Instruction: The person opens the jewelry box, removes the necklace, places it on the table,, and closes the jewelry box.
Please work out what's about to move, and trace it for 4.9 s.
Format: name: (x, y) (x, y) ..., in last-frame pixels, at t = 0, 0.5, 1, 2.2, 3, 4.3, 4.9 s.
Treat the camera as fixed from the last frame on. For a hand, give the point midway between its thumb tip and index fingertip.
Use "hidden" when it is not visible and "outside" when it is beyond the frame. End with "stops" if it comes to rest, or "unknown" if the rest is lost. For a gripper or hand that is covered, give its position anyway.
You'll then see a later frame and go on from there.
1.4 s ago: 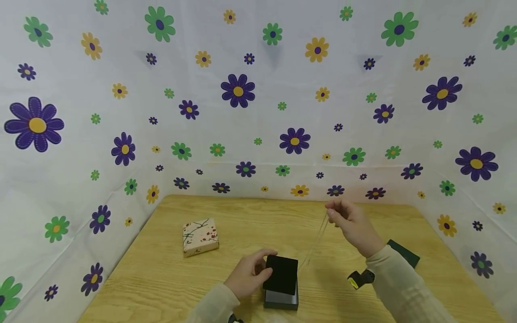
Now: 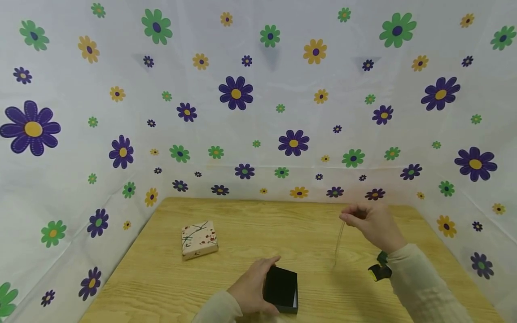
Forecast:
thin silver necklace: (338, 246) (343, 246) (347, 255) (334, 246) stops
right hand: (328, 213) (336, 214) (337, 222) (319, 217) (318, 214) (313, 219) (294, 265)

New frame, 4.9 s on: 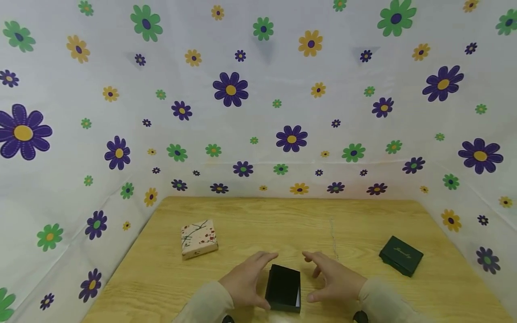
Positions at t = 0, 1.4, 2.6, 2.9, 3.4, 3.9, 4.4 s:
right hand: (294, 264) (283, 280) stops

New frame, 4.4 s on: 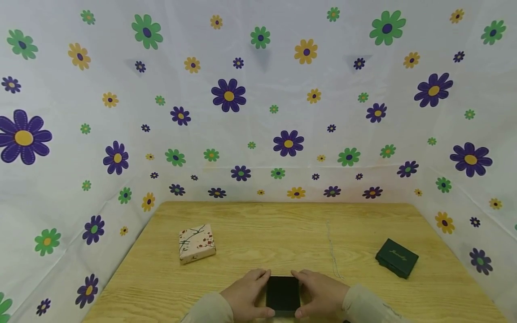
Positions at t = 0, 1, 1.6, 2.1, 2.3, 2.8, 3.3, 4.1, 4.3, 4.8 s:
black jewelry box insert pad: (283, 293) (284, 283) (283, 280) stops
dark green jewelry box base: (283, 304) (284, 294) (283, 292) stops
green box lid with gold lettering: (397, 257) (397, 257) (397, 257) (397, 257) (397, 257) (397, 257) (392, 257) (386, 255) (377, 250) (349, 244)
left hand: (264, 281) (264, 275) (265, 272) stops
right hand: (282, 282) (284, 273) (284, 268) (319, 244) (346, 238) (385, 248) (389, 257) (383, 256) (374, 251) (348, 243)

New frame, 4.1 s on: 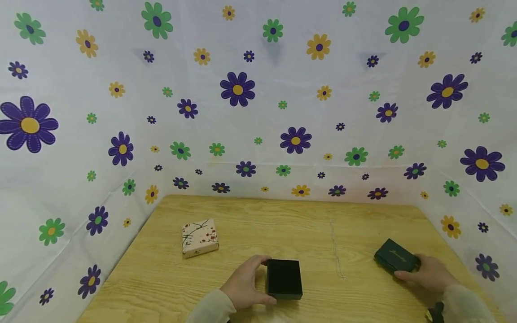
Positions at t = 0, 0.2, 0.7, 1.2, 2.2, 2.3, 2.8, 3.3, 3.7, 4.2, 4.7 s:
black jewelry box insert pad: (284, 277) (284, 277) (284, 277) (284, 277) (272, 277) hidden hidden hidden hidden hidden hidden
dark green jewelry box base: (284, 288) (284, 288) (285, 288) (285, 289) (281, 293) (282, 295) (285, 297) (286, 298) (286, 299) (287, 300) hidden
green box lid with gold lettering: (396, 257) (387, 253) (361, 246) (336, 249) (293, 273) (290, 274) (288, 276) (288, 277) (289, 278) (289, 280) (290, 286)
right hand: (387, 258) (379, 253) (353, 244) (330, 245) (292, 260) (291, 261) (287, 263) (286, 265) (286, 266) (287, 268) (286, 273)

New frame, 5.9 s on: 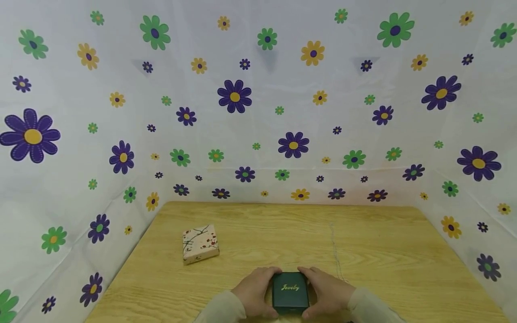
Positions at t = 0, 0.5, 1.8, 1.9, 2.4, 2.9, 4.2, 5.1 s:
green box lid with gold lettering: (290, 291) (295, 279) (314, 227) stops
left hand: (273, 284) (274, 269) (293, 225) (294, 224) (298, 226) (296, 223) (290, 222) (247, 219)
right hand: (288, 280) (294, 268) (311, 222) (312, 221) (313, 223) (313, 223) (316, 214) (298, 227)

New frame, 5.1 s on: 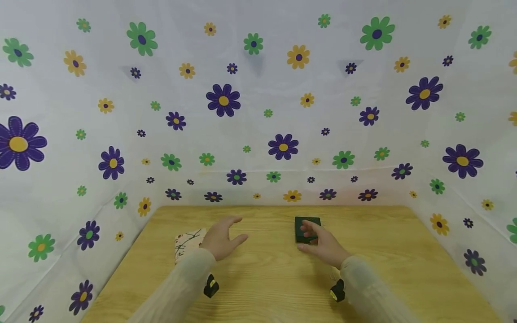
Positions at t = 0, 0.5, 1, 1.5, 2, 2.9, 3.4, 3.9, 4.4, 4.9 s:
cream floral-patterned box: (189, 244) (189, 244) (189, 244) (194, 246) (194, 247) (223, 249) (251, 256) (272, 267) (275, 271) (275, 271)
left hand: (238, 222) (211, 223) (186, 237) (181, 243) (183, 245) (211, 244) (238, 250) (257, 258) (260, 261) (261, 261)
right hand: (289, 228) (274, 244) (259, 260) (256, 265) (257, 265) (264, 256) (271, 257) (279, 256) (282, 259) (282, 260)

